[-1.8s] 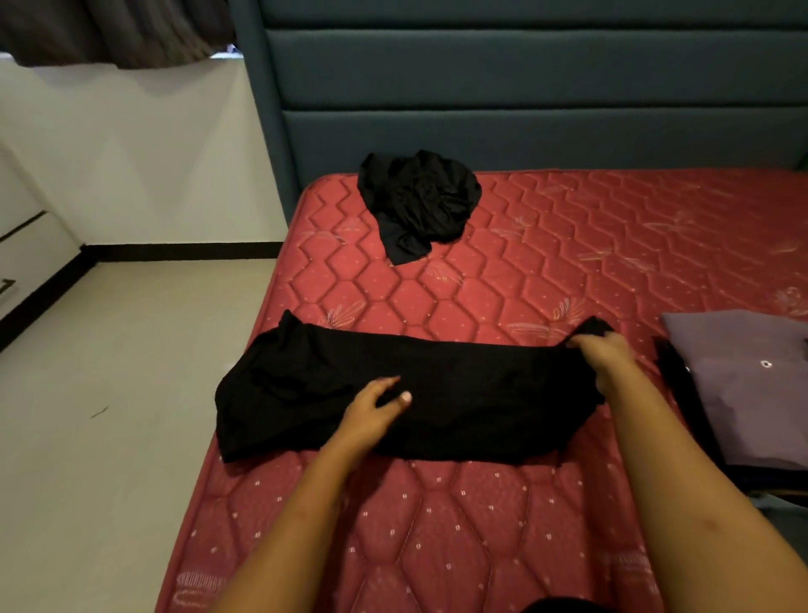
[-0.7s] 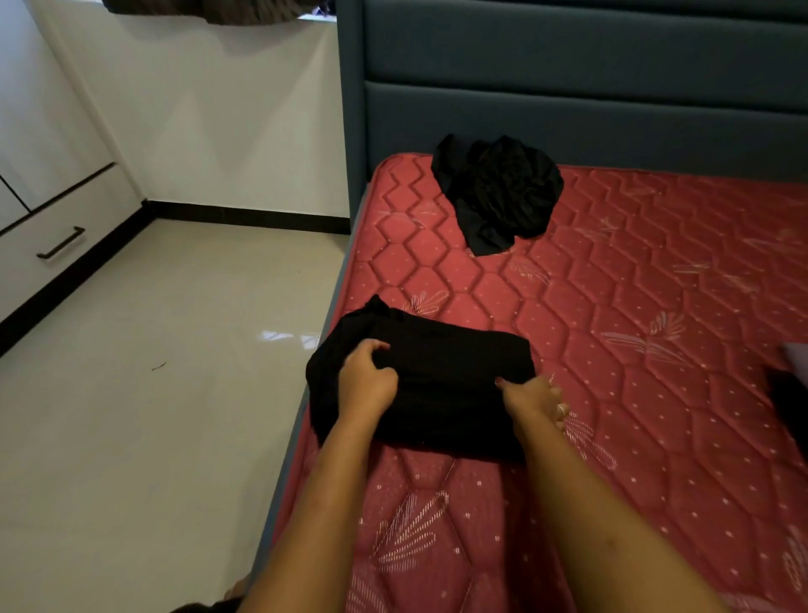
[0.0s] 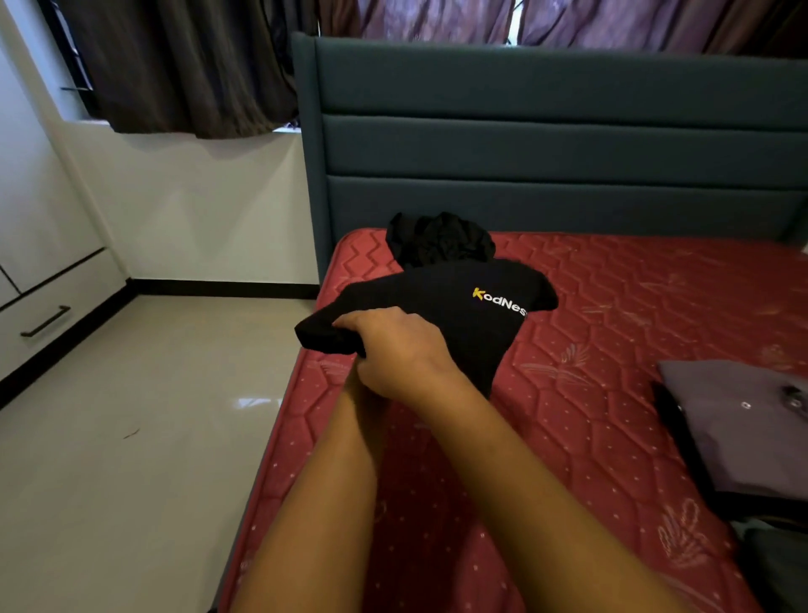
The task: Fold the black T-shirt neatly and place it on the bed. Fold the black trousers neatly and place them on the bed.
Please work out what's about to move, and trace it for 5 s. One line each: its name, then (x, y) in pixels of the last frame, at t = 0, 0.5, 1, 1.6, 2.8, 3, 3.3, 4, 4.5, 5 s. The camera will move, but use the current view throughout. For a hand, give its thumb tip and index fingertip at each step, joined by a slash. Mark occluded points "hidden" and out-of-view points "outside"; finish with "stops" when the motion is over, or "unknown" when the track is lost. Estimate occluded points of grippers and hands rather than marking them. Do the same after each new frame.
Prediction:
black T-shirt with logo: (448, 316) (408, 503) (409, 502) (489, 448) outside outside outside outside outside hidden
right hand: (368, 351)/(336, 319) (379, 496)/(376, 450) (464, 459)/(520, 461) (540, 377)/(548, 365) outside outside outside unknown

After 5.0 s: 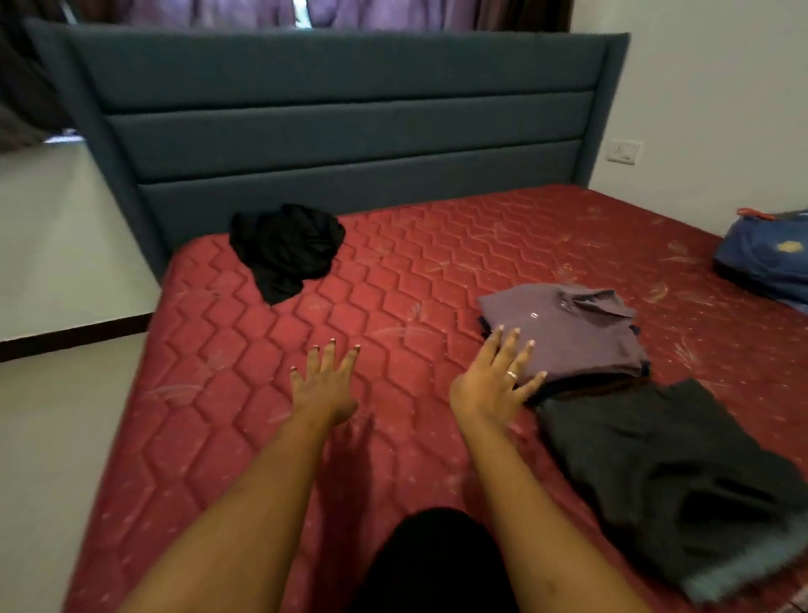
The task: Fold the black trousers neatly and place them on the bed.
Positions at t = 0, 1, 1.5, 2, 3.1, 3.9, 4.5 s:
black drawstring trousers: (298, 240) (298, 240) (298, 240) (266, 352) (283, 448) (329, 382) (315, 347)
black trousers: (271, 259) (271, 259) (243, 284) (160, 356) (195, 323) hidden hidden
left hand: (350, 395)/(342, 339) (229, 320)/(229, 306) unknown
right hand: (460, 372)/(484, 327) (262, 310)/(264, 305) unknown

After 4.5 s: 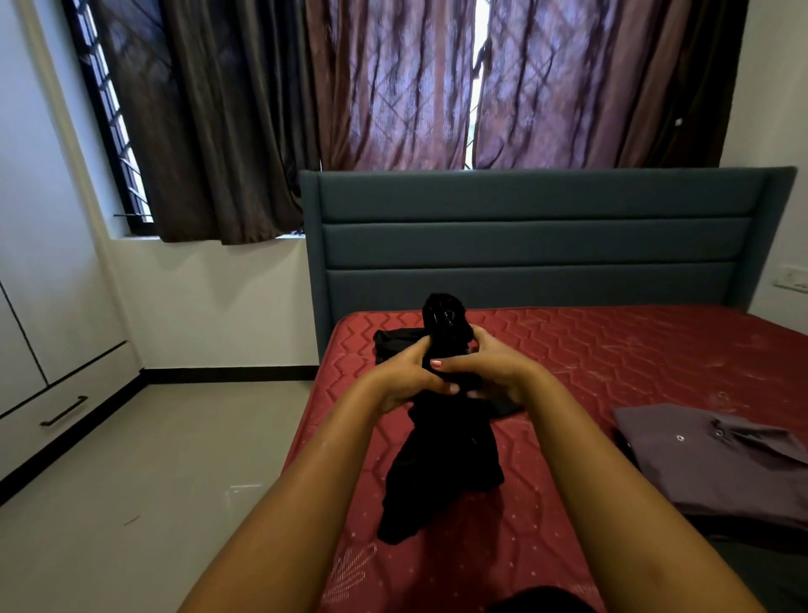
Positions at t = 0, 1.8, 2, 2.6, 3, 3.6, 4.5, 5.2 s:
black drawstring trousers: (442, 423) hidden (413, 397) (391, 371) (387, 358) (395, 348) (406, 344) (371, 347)

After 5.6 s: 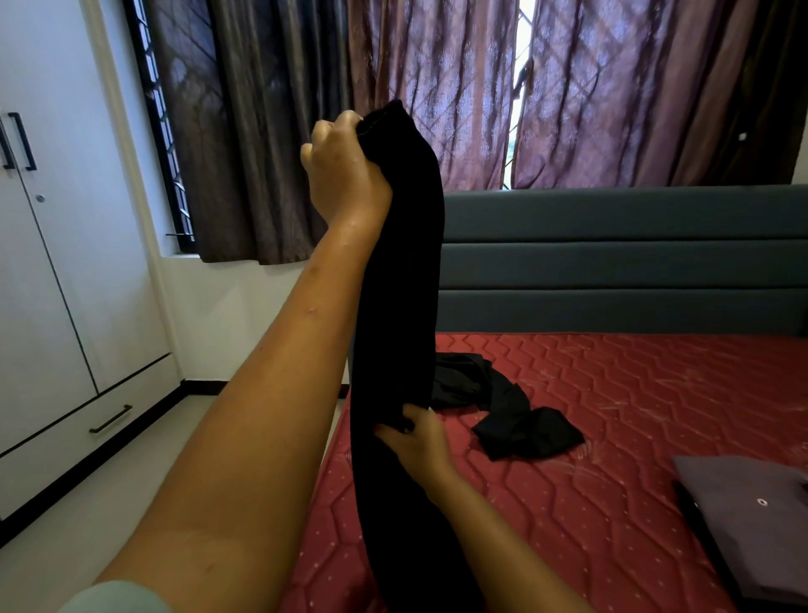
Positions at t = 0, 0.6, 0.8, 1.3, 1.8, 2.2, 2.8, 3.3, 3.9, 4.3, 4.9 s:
black drawstring trousers: (395, 373) (445, 442) (452, 495) (455, 508) (450, 498) (463, 527) (469, 517) (468, 377) (468, 403) (470, 428) (473, 419)
left hand: (342, 139)/(349, 119) (387, 317)/(379, 333) (398, 422)/(433, 484) (435, 396)/(420, 363) (344, 400)/(333, 377) (418, 389)/(455, 417) (428, 383)/(443, 401) (389, 217)/(385, 233) (398, 225)/(403, 211) (421, 255)/(443, 238) (445, 278)/(453, 251)
right hand: (371, 428)/(382, 426) (458, 350)/(447, 337) (443, 385)/(436, 375) (460, 386)/(450, 382) (501, 360)/(496, 368) (471, 396)/(462, 397) (494, 413)/(489, 417) (537, 255)/(555, 232) (535, 238)/(537, 209) (543, 264)/(532, 241) (543, 295)/(542, 247)

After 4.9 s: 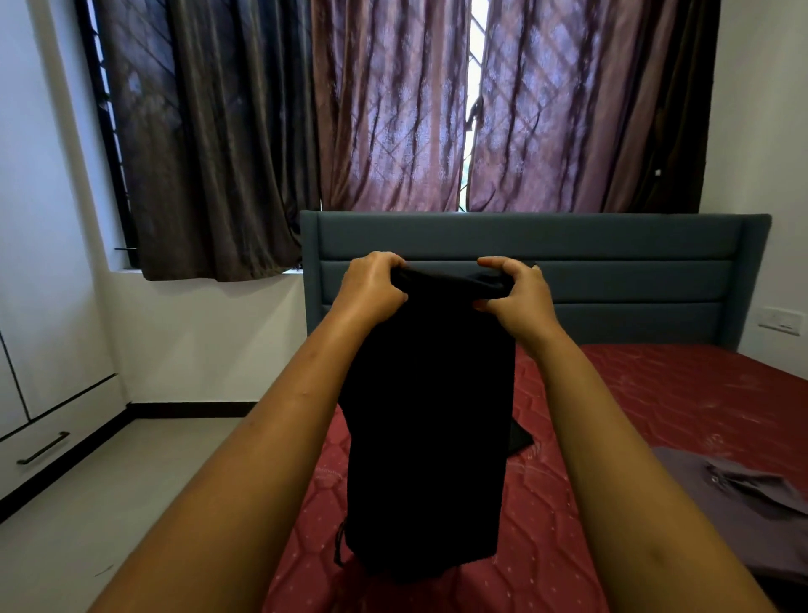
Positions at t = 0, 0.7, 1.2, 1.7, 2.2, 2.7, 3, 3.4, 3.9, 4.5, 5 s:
black drawstring trousers: (427, 417) (493, 408) (329, 522) (398, 517) (421, 558) (420, 561) (428, 543) (522, 495) outside hidden hidden
left hand: (401, 291)/(408, 267) (410, 353)/(405, 349) (284, 456)/(314, 442) (480, 555)/(496, 520) (379, 547)/(366, 525) (382, 556)/(377, 512) (395, 543)/(398, 504) (477, 495)/(484, 453) (684, 590)/(699, 540) unknown
right hand: (485, 305)/(484, 265) (442, 321)/(435, 309) (328, 434)/(310, 427) (485, 506)/(471, 492) (485, 529)/(471, 506) (440, 545)/(459, 545) (455, 514)/(455, 519) (566, 479)/(557, 478) outside unknown

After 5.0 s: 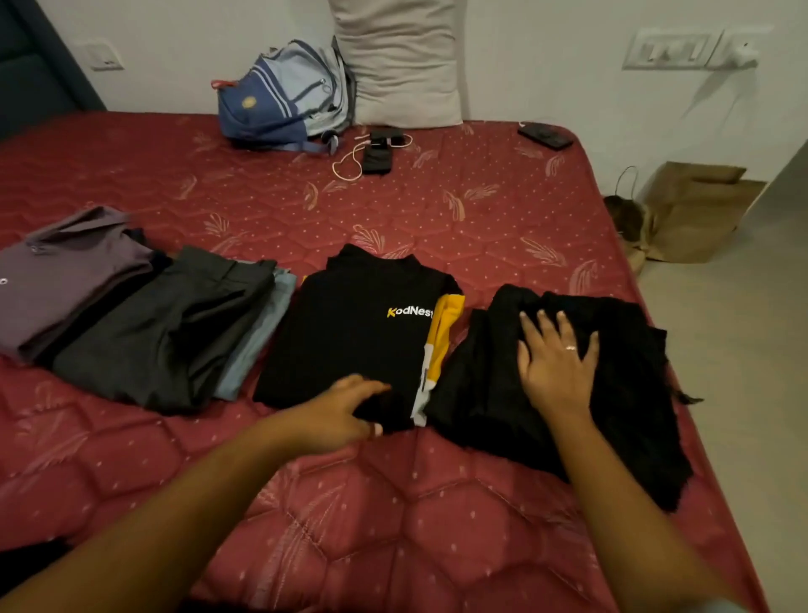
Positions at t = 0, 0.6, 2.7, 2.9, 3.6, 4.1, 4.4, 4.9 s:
left hand: (376, 430)/(388, 381) (214, 407)/(207, 338) outside outside unknown
right hand: (520, 355)/(521, 333) (260, 317)/(280, 271) outside outside outside unknown

